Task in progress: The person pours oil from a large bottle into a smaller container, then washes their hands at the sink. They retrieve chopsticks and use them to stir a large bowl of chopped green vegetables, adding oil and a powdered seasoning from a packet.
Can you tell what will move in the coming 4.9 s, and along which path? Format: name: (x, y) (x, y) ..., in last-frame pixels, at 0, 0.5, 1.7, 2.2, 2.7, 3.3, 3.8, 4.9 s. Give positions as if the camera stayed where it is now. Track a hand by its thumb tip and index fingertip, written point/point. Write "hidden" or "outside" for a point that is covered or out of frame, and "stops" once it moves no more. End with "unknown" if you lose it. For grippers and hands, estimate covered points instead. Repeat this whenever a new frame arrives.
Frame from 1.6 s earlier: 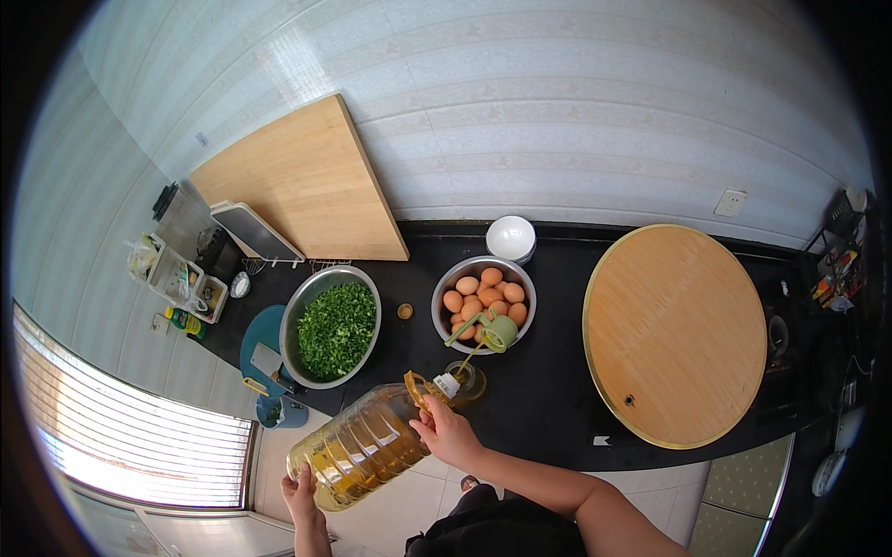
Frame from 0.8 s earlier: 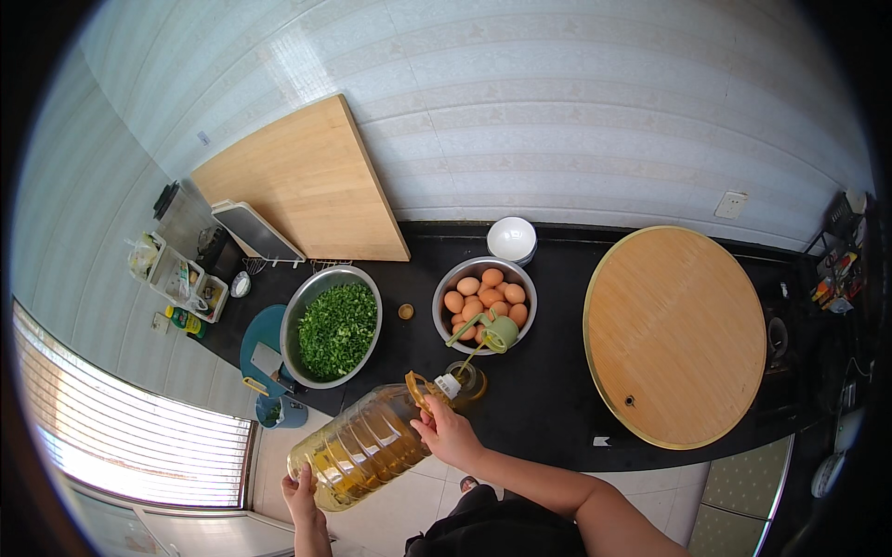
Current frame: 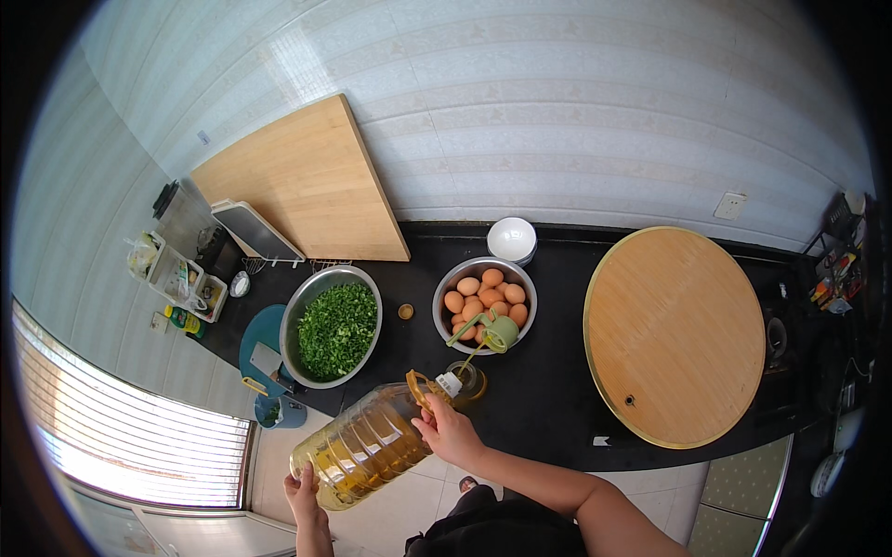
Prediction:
large plastic cooking oil bottle: (368, 444) (375, 444) (370, 441) (334, 415) (332, 403) (333, 392) (334, 390) (328, 407)
gold bottle cap: (406, 312) (406, 312) (406, 312) hidden hidden (408, 314) hidden (319, 365)
left hand: (306, 463)/(301, 467) (315, 464)/(314, 468) (361, 443)/(377, 435) (384, 440)/(343, 411) (383, 416)/(325, 388) (370, 436)/(318, 385) (369, 438)/(318, 387) (372, 422)/(324, 378)
right hand: (416, 423)/(425, 403) (414, 423)/(422, 404) (341, 418)/(346, 403) (313, 405)/(318, 385) (329, 414)/(324, 381) (418, 324)/(417, 301) (418, 313)/(415, 303) (326, 377)/(315, 350)

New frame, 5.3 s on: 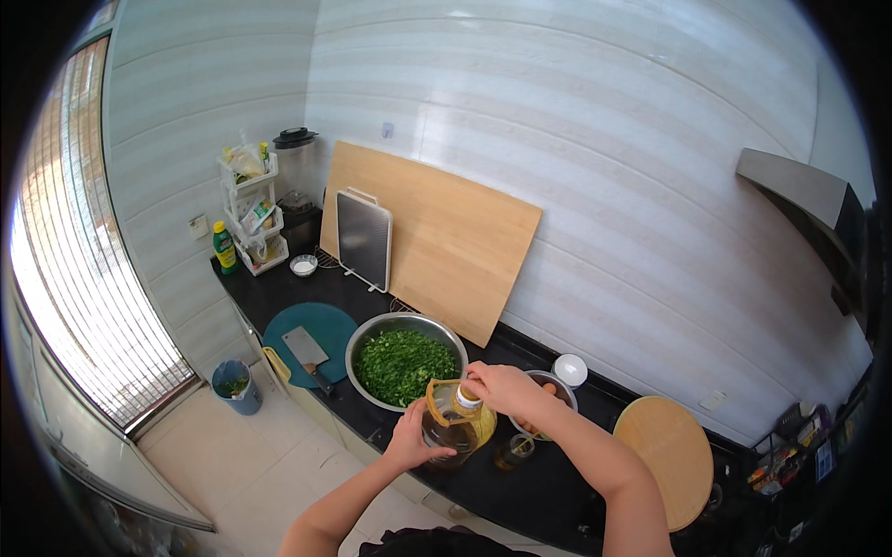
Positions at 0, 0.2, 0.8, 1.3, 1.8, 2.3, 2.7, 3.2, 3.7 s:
large plastic cooking oil bottle: (456, 424) (457, 424) (452, 423) (454, 417) (515, 344) (533, 322) (529, 334) stops
gold bottle cap: (470, 391) (472, 391) (470, 389) (477, 378) (548, 291) stops
right hand: (467, 382)/(475, 374) (469, 398)/(464, 377) (439, 427)/(446, 411) (462, 400)/(467, 400) (537, 316)/(540, 312) (542, 301)/(546, 299) (538, 314)/(542, 310) (553, 337)/(563, 317) (563, 428)/(560, 448)

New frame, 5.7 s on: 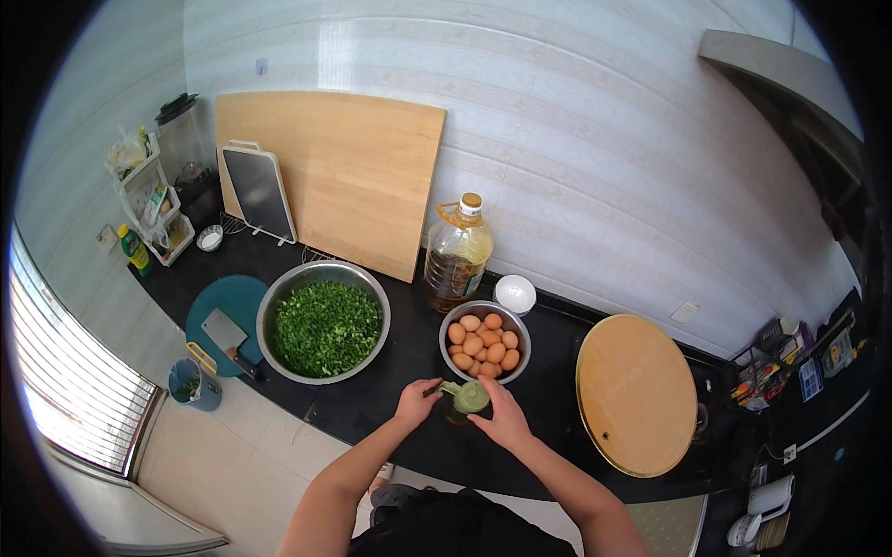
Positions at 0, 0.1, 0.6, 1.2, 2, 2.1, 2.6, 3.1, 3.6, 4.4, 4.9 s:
glass oil dispenser jar: (460, 412) (460, 412) (462, 409) (468, 415) (485, 418) (486, 418) (504, 396) (495, 388) (495, 402) stops
green dispenser lid with handle and straw: (471, 397) (471, 397) (471, 397) (488, 385) (505, 375) (506, 376) (542, 358) (536, 349) (550, 371) (550, 363) (555, 365)
left hand: (440, 396)/(437, 377) (430, 399)/(425, 384) (479, 420)/(457, 394) (482, 427)/(470, 391) (493, 427)/(489, 381) (495, 427)/(488, 383) (486, 409)/(489, 382) (461, 383)/(488, 378) (459, 391)/(486, 391) (460, 390)/(494, 394) (464, 389)/(503, 398)
right hand: (472, 414)/(485, 381) (475, 415)/(480, 381) (476, 414)/(480, 384) (497, 403)/(492, 363) (480, 421)/(491, 374) (481, 422)/(493, 376) (508, 400)/(531, 350) (508, 408)/(529, 345) (548, 373)/(570, 320) (573, 379)/(561, 324) (561, 399)/(559, 330)

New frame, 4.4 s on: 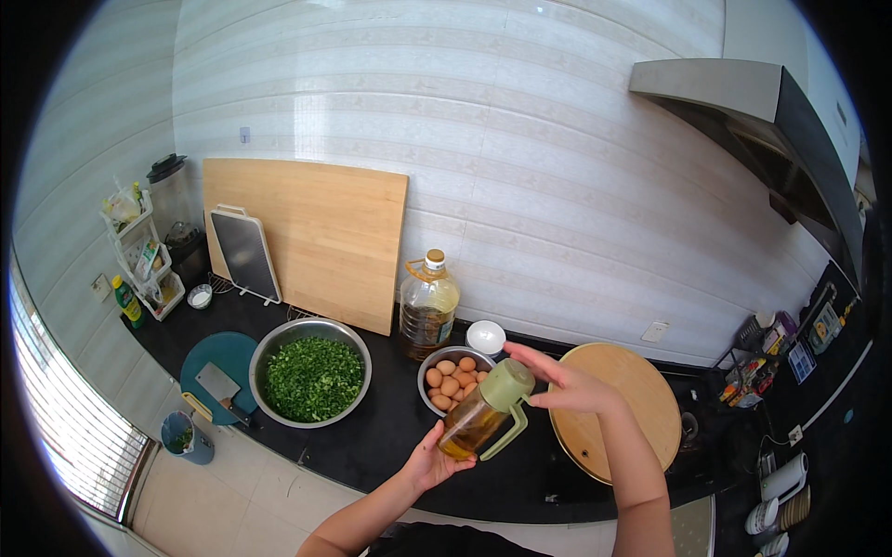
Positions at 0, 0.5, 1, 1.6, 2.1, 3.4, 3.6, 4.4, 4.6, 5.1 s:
glass oil dispenser jar: (471, 425) (475, 426) (472, 426) (468, 426) (502, 419) (723, 525) (734, 513) (750, 496) stops
green dispenser lid with handle and straw: (507, 384) (513, 385) (516, 386) (510, 389) (533, 386) (756, 514) (762, 500) (768, 485) stops
left hand: (436, 421)/(469, 424) (440, 421)/(478, 426) (438, 418)/(474, 425) (435, 413)/(468, 415) (481, 404)/(517, 420) (694, 535)/(698, 520) (707, 526)/(707, 511) (721, 469)/(716, 467) (726, 470)/(721, 469) (746, 474)/(740, 479)
right hand: (528, 394)/(512, 350) (521, 414)/(512, 356) (508, 412)/(510, 369) (495, 404)/(512, 373) (548, 401)/(574, 361) (738, 526)/(730, 526) (744, 518)/(739, 518) (748, 502)/(744, 504) stops

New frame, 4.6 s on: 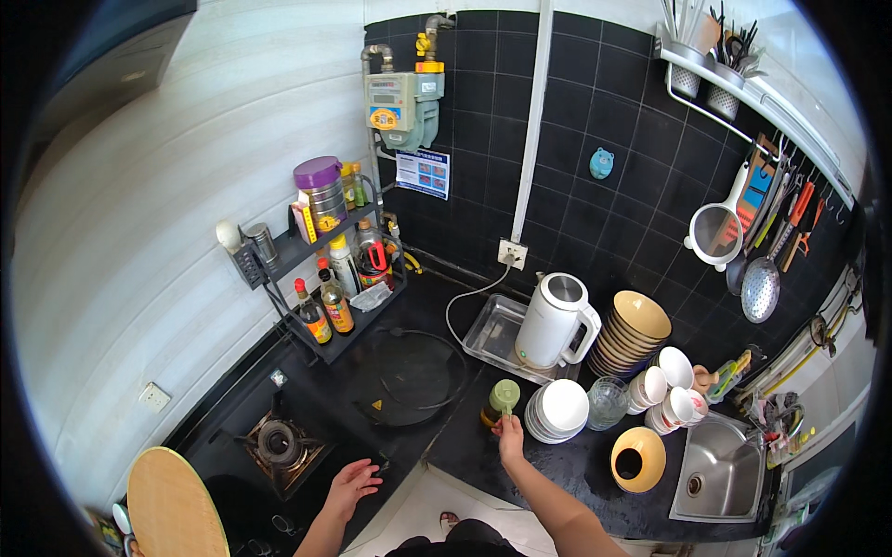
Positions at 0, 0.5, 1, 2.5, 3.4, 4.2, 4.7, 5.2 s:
left hand: (366, 470)/(369, 461) (405, 456)/(416, 451) (554, 470)/(587, 481) (791, 434)/(785, 447) (781, 451)/(780, 459) (722, 472)/(714, 477) (713, 467)/(719, 471) (727, 473)/(726, 477)
right hand: (506, 413)/(499, 420) (502, 426)/(506, 420) (681, 513)/(653, 499) (799, 452)/(810, 433) (785, 453)/(791, 443) (741, 466)/(723, 469) (725, 476)/(721, 468) (723, 475)/(725, 467)

